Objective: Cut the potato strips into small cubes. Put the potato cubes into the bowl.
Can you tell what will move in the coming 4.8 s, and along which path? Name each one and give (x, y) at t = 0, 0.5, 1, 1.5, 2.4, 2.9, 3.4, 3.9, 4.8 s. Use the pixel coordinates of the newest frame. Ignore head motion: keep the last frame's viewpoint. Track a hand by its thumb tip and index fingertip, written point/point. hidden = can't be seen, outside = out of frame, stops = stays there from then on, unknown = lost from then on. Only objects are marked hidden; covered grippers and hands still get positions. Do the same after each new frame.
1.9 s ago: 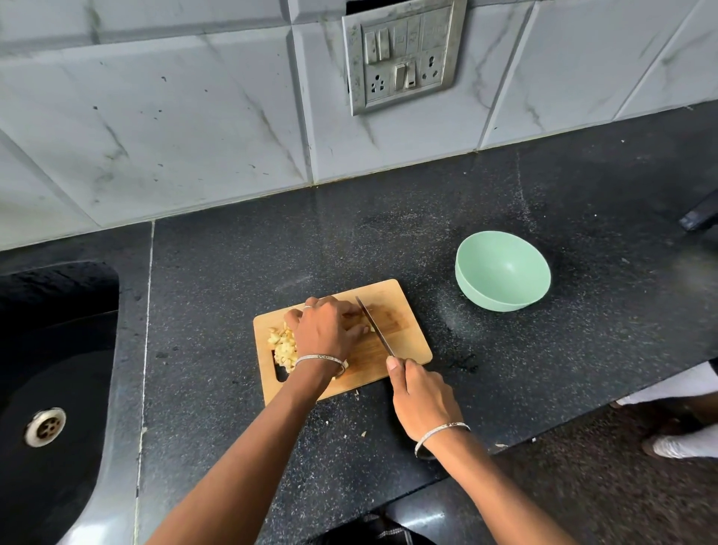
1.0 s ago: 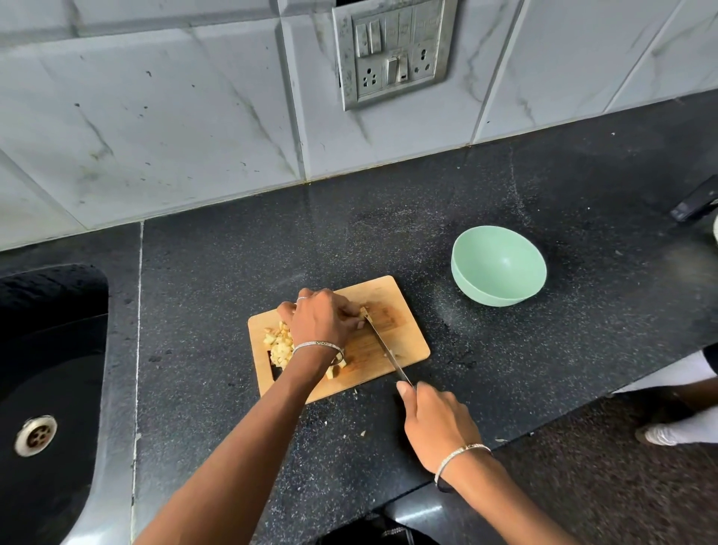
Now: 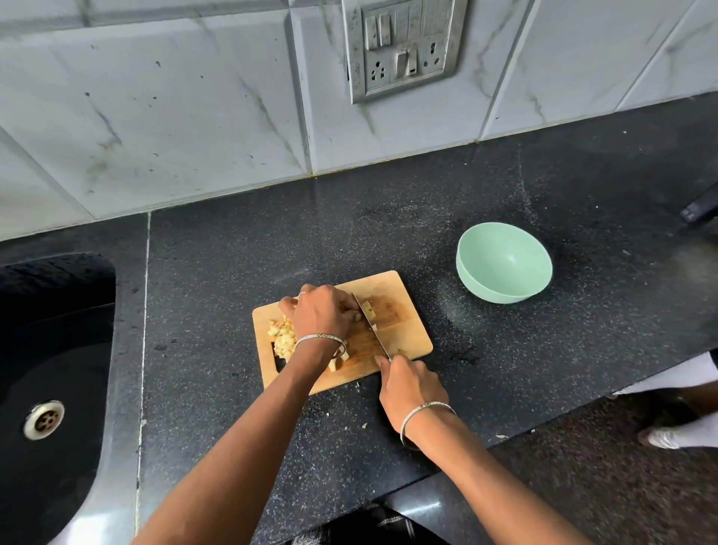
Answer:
black-handled kitchen knife: (381, 345) (397, 347) (381, 332) (403, 323) (391, 368) (394, 377) (421, 353) (444, 310) (438, 309)
left hand: (357, 312)/(358, 309) (346, 303)/(349, 297) (365, 314)/(361, 310) (362, 315)/(357, 305) (352, 326)/(357, 325) (345, 322)/(346, 328) (332, 307)/(342, 306) (317, 313)/(321, 313) (288, 363)/(259, 332)
right hand: (381, 350)/(392, 365) (402, 358)/(408, 383) (384, 339)/(391, 378) (405, 330)/(410, 370) (390, 374)/(402, 396) (394, 385)/(410, 396) (419, 362)/(430, 394) (444, 324)/(454, 327) (373, 319)/(374, 294)

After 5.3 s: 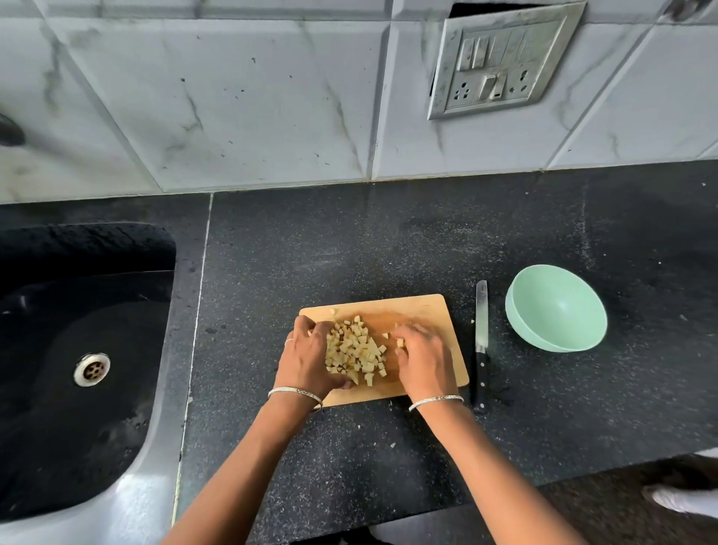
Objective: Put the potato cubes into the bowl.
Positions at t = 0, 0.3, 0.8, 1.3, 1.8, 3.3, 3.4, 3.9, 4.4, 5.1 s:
handful of potato cubes: (352, 348) (364, 349) (374, 349) (366, 345) (374, 346) (374, 339) (374, 337) (388, 327) (426, 313) (543, 303)
left hand: (353, 386)/(330, 323) (357, 372)/(346, 325) (360, 343)/(361, 328) (346, 388)/(333, 317) (360, 361)/(358, 332) (375, 373)/(367, 322) (375, 373)/(368, 325) (397, 360)/(391, 317) (436, 348)/(434, 312) (546, 319)/(543, 295)
right hand: (405, 348)/(392, 334) (394, 347)/(391, 336) (411, 340)/(398, 330) (364, 392)/(372, 361) (396, 358)/(391, 357) (375, 364)/(381, 323) (378, 364)/(382, 324) (399, 361)/(399, 328) (438, 347)/(429, 318) (549, 319)/(542, 302)

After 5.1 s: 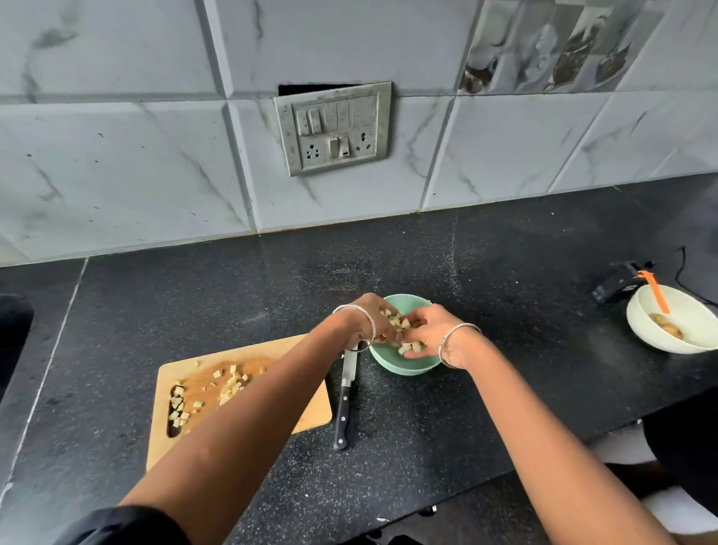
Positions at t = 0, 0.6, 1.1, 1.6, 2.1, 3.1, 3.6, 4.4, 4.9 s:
handful of potato cubes: (399, 330) (397, 346) stops
handful of potato cubes: (230, 385) (230, 385) (230, 385) (223, 397) (227, 407) (238, 397) stops
left hand: (393, 345)/(397, 322) (405, 332)/(408, 319) (231, 353)/(239, 340) (174, 432)/(173, 394) (179, 432)/(170, 386) (174, 393)/(179, 379) (185, 406)/(177, 394) (195, 442)/(191, 384) (217, 423)/(214, 379)
right hand: (400, 344)/(397, 329) (426, 334)/(423, 326) (319, 364)/(316, 358) (209, 429)/(232, 354) (224, 412)/(228, 396) (231, 431)/(246, 375) (251, 411)/(265, 369) (245, 432)/(266, 367) (232, 434)/(250, 367)

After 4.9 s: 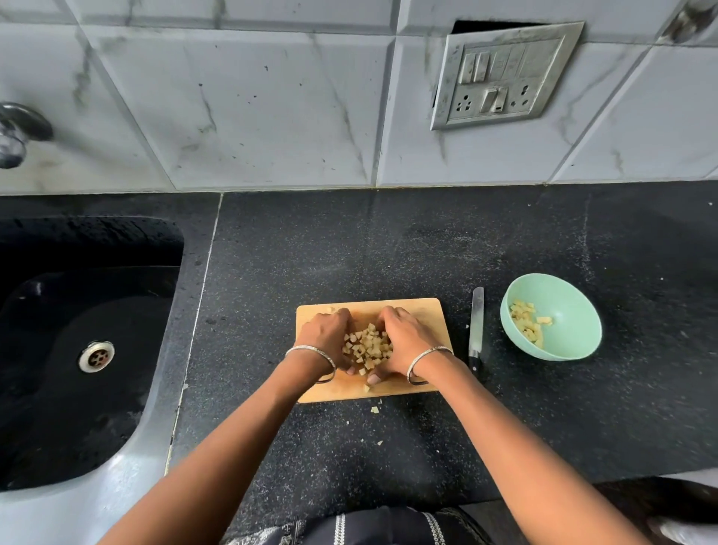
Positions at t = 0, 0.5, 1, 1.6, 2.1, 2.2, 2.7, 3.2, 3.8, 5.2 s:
handful of potato cubes: (369, 346) (370, 341) (386, 330) (494, 304) (567, 309) (557, 309) (537, 323) stops
small handful of potato cubes: hidden hidden hidden (409, 349) (409, 349) (409, 349) (409, 349) (409, 349) (358, 346) hidden
left hand: (352, 368)/(347, 326) (365, 359)/(358, 329) (380, 351)/(379, 330) (481, 321)/(485, 308) (550, 313)/(551, 303) (547, 303)/(547, 296) (539, 286)/(564, 293) (426, 303)/(444, 300) (298, 357)/(302, 334) (299, 364)/(298, 328)
right hand: (368, 380)/(381, 321) (367, 369)/(374, 327) (385, 366)/(386, 329) (497, 336)/(487, 305) (564, 327)/(560, 305) (558, 324)/(554, 304) (563, 320)/(558, 317) (503, 310)/(496, 308) (342, 345)/(338, 332) (313, 358)/(306, 347)

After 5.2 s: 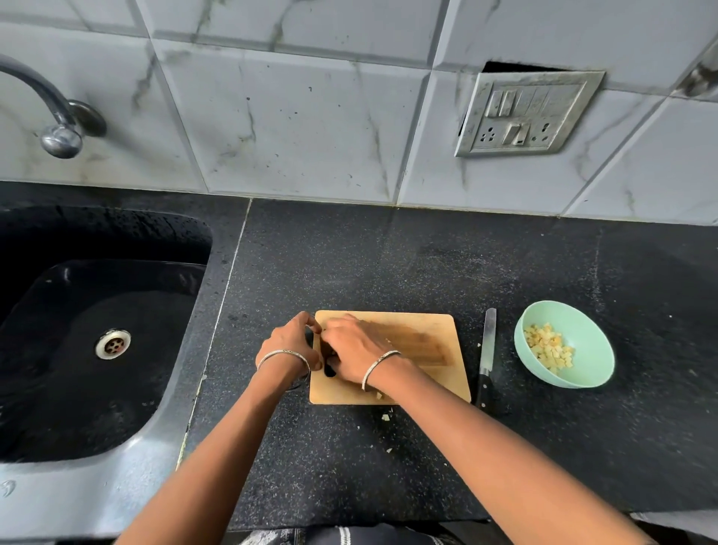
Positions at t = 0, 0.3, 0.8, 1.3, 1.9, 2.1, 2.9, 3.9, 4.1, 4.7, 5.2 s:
left hand: (316, 365)/(317, 331) (316, 356)/(315, 327) (318, 365)/(318, 333) (319, 361)/(318, 335) (319, 367)/(318, 334) (315, 359)/(317, 334) (327, 338)/(324, 322) (330, 359)/(336, 348) (337, 363)/(338, 351) (374, 410)/(374, 407) (384, 437)/(383, 438)
right hand: (331, 360)/(325, 349) (325, 345)/(321, 338) (355, 348)/(351, 344) (325, 354)/(331, 342) (333, 356)/(334, 349) (331, 360)/(331, 336) (391, 320)/(383, 329) (389, 370)/(386, 367) (386, 414)/(378, 404) (408, 373)/(398, 371) (462, 368)/(461, 362)

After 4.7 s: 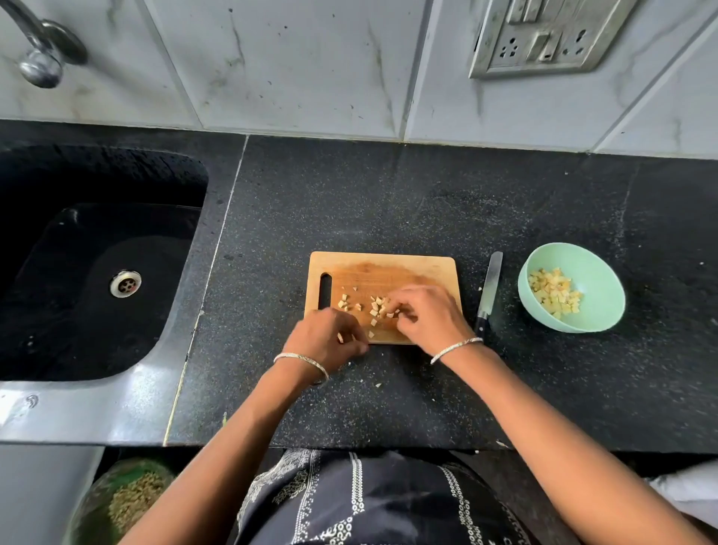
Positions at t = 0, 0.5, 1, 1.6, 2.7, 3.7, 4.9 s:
small handful of potato cubes: (378, 307) (378, 307) (378, 307) (378, 307) (374, 304) (399, 283) (574, 293)
left hand: (363, 347)/(363, 344) (374, 373)/(373, 374) (355, 300)/(360, 295) (367, 336)/(351, 285) (369, 324)/(371, 300) (388, 301)/(395, 285) (574, 274)/(578, 274)
right hand: (400, 313)/(389, 311) (456, 309)/(455, 303) (435, 308)/(435, 288) (405, 300)/(392, 277) (379, 314)/(381, 295) (402, 306)/(403, 285) (588, 289)/(592, 289)

